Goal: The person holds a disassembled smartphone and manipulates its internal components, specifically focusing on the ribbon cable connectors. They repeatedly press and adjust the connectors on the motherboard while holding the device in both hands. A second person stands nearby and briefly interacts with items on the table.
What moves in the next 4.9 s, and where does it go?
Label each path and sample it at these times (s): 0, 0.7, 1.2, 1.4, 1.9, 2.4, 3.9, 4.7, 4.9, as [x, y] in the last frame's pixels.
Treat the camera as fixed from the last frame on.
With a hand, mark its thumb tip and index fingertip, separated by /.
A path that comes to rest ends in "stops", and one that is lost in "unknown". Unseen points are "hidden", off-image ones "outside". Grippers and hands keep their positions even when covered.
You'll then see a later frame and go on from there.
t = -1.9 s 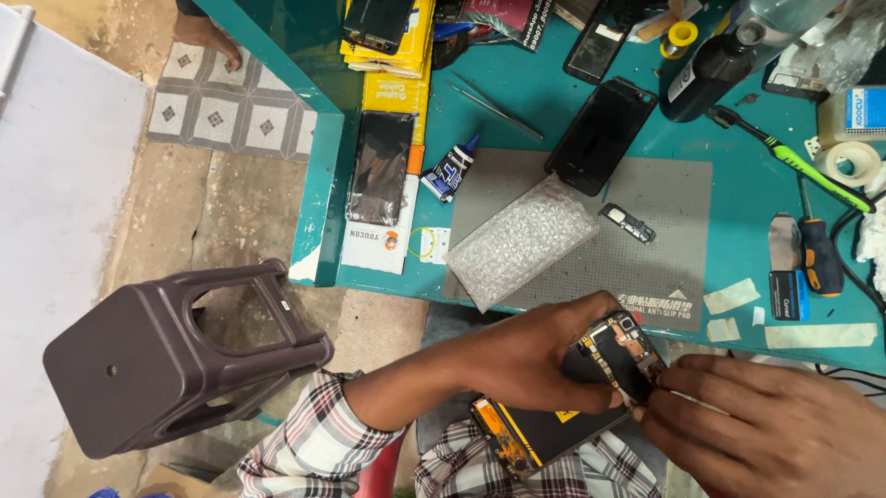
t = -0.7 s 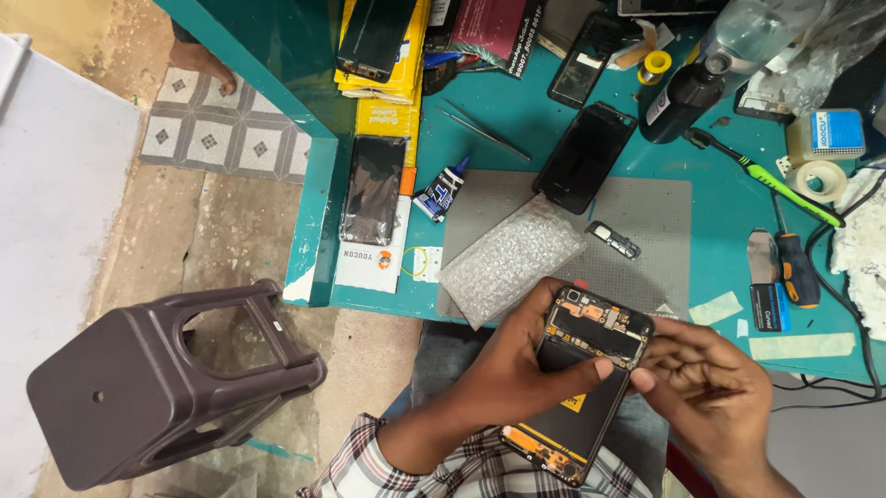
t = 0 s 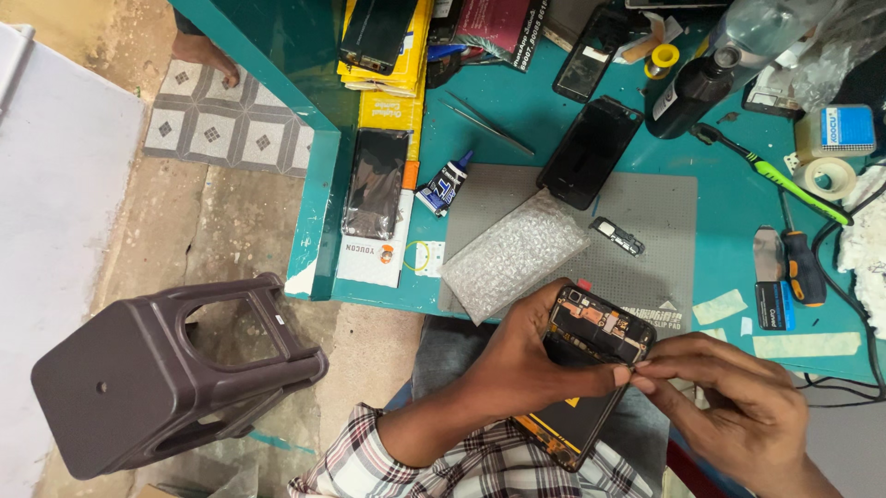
disassembled black smartphone with yellow battery label: [583, 378] [583, 374] [577, 389] [538, 356] [531, 334] [541, 346] [542, 339] [554, 357] [556, 356]
left hand: [623, 378]/[607, 333] [621, 373]/[603, 327] [612, 374]/[608, 327] [571, 335]/[555, 295] [562, 313]/[543, 280] [575, 326]/[555, 290] [574, 321]/[557, 287] [591, 328]/[565, 293] [596, 327]/[566, 289]
right hand: [641, 381]/[649, 360] [642, 378]/[651, 359] [653, 376]/[670, 337] [756, 293]/[757, 288] [681, 232]/[689, 221] [671, 227]/[666, 215] [703, 236]/[705, 217] [662, 285]/[650, 274] [659, 287]/[647, 276]

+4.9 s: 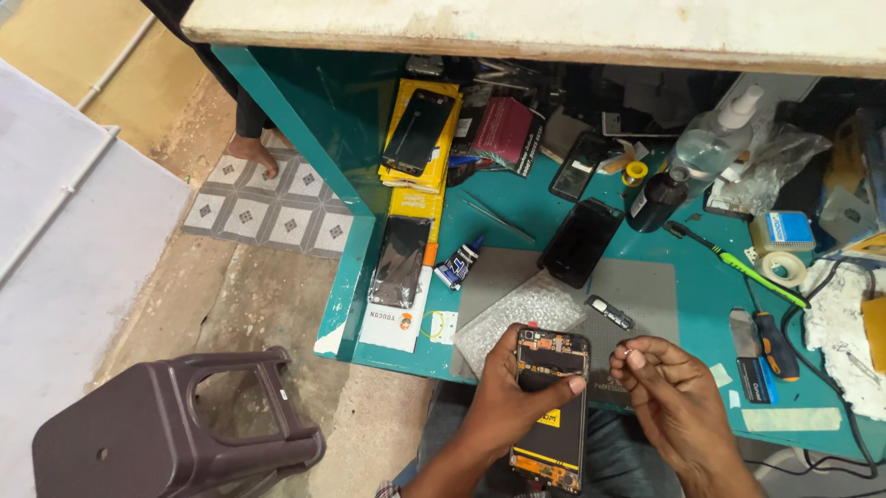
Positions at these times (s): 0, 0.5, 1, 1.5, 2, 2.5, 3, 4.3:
left hand: [583, 382]/[556, 349] [586, 384]/[561, 348] [589, 389]/[564, 354] [586, 384]/[564, 352] [589, 390]/[570, 354] [586, 392]/[575, 356] [593, 394]/[576, 354] [583, 380]/[566, 346]
right hand: [638, 357]/[627, 348] [622, 367]/[612, 360] [609, 376]/[607, 365] [608, 379]/[606, 366] [652, 362]/[648, 358] [646, 347]/[642, 334] [643, 352]/[643, 338] [652, 330]/[648, 322]

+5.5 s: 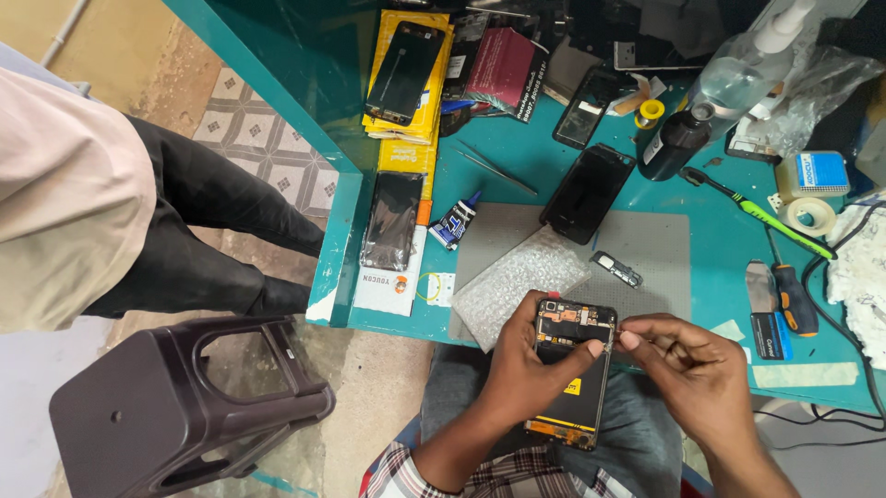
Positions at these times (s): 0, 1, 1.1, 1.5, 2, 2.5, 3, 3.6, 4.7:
disassembled black smartphone with yellow battery label: [570, 373] [576, 376] [576, 376] [577, 379] [574, 387] [575, 385] [573, 388] [567, 390] [565, 390]
left hand: [597, 345]/[573, 313] [604, 347]/[581, 316] [604, 347]/[580, 312] [607, 347]/[585, 310] [603, 351]/[594, 316] [603, 349]/[592, 312] [599, 352]/[598, 319] [595, 354]/[589, 325] [593, 356]/[587, 323]
right hand: [631, 343]/[627, 327] [633, 341]/[633, 324] [634, 341]/[635, 322] [635, 341]/[647, 321] [636, 351]/[653, 328] [636, 353]/[646, 330] [674, 332]/[700, 315] [687, 293]/[701, 288] [678, 301]/[676, 290]

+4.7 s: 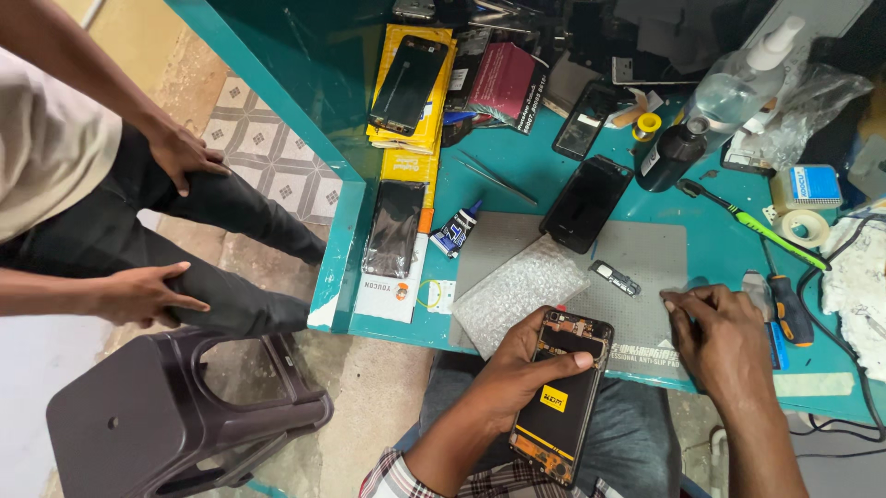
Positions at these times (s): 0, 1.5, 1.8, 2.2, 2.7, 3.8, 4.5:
disassembled black smartphone with yellow battery label: [561, 396] [566, 382] [568, 383] [569, 385] [569, 385] [562, 380] [545, 372]
left hand: [588, 361]/[582, 329] [594, 356]/[571, 310] [597, 358]/[573, 317] [599, 363]/[576, 330] [599, 367]/[576, 328] [593, 356]/[569, 325] [571, 345]/[545, 318]
right hand: [672, 309]/[670, 298] [615, 372]/[617, 351] [617, 373]/[619, 359] [619, 373]/[618, 364] [618, 369]/[618, 362] [629, 358]/[622, 355] [632, 327]/[641, 324]

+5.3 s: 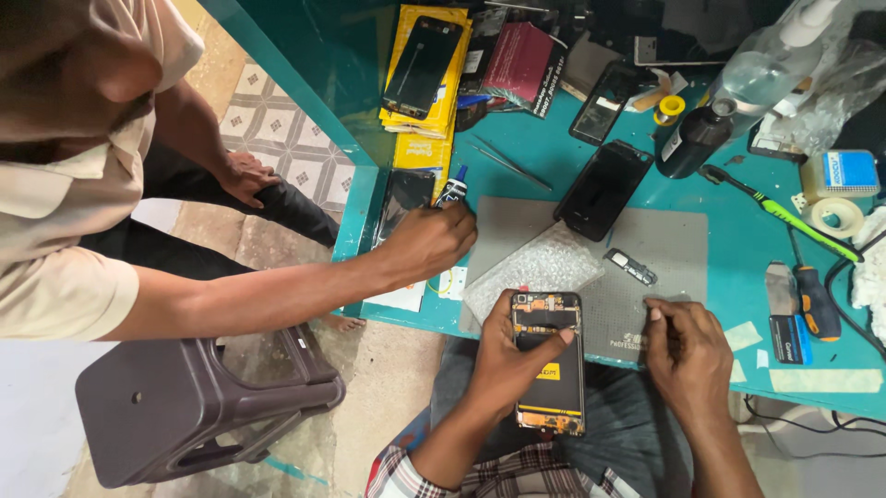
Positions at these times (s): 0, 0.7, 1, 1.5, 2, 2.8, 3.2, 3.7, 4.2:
disassembled black smartphone with yellow battery label: [548, 364] [552, 382] [557, 381] [570, 389] [565, 402] [536, 379] [527, 374] stops
left hand: [571, 332]/[548, 307] [572, 359]/[543, 314] [576, 362]/[548, 315] [593, 368]/[567, 322] [579, 352]/[589, 323] [541, 329]/[543, 310] [529, 321]/[528, 302] [537, 326]/[534, 310] [535, 325]/[532, 313]
right hand: [655, 312]/[651, 303] [631, 319]/[641, 317] [631, 310]/[642, 307] [638, 309]/[647, 296] [641, 314]/[637, 295] [749, 303]/[750, 301] [746, 301]/[751, 299] [745, 301]/[749, 301] [739, 303]/[743, 303]

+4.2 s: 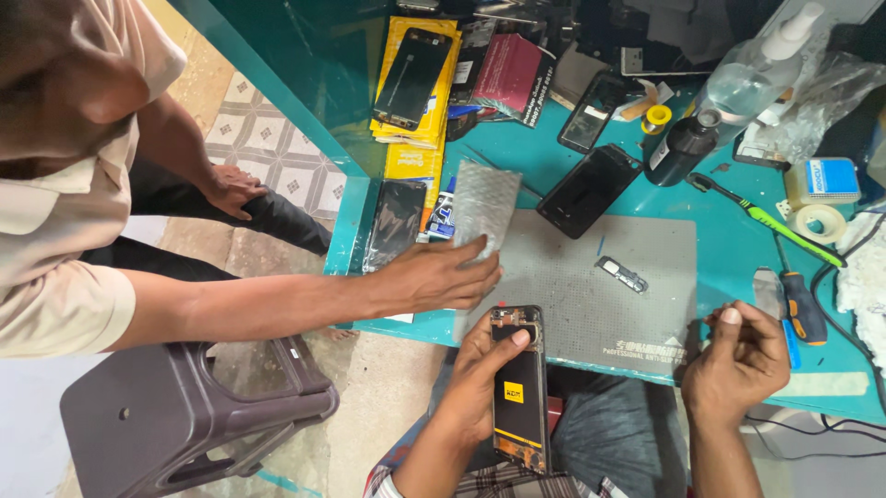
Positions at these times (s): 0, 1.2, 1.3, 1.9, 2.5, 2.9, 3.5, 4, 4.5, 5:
disassembled black smartphone with yellow battery label: [519, 389] [510, 389] [510, 392] [552, 355] [552, 377] [557, 388] [561, 395] [559, 389] stops
left hand: [527, 335]/[524, 322] [514, 336]/[514, 310] [515, 339]/[515, 315] [559, 325]/[542, 303] [562, 343]/[549, 321] [568, 353]/[557, 332] [573, 364]/[562, 340] [572, 356]/[559, 336] stops
right hand: [730, 311]/[734, 311] [718, 314]/[719, 315] [716, 315]/[719, 316] [700, 313]/[704, 309] [697, 304]/[701, 304] [696, 303]/[700, 301] [689, 306]/[691, 302] stops

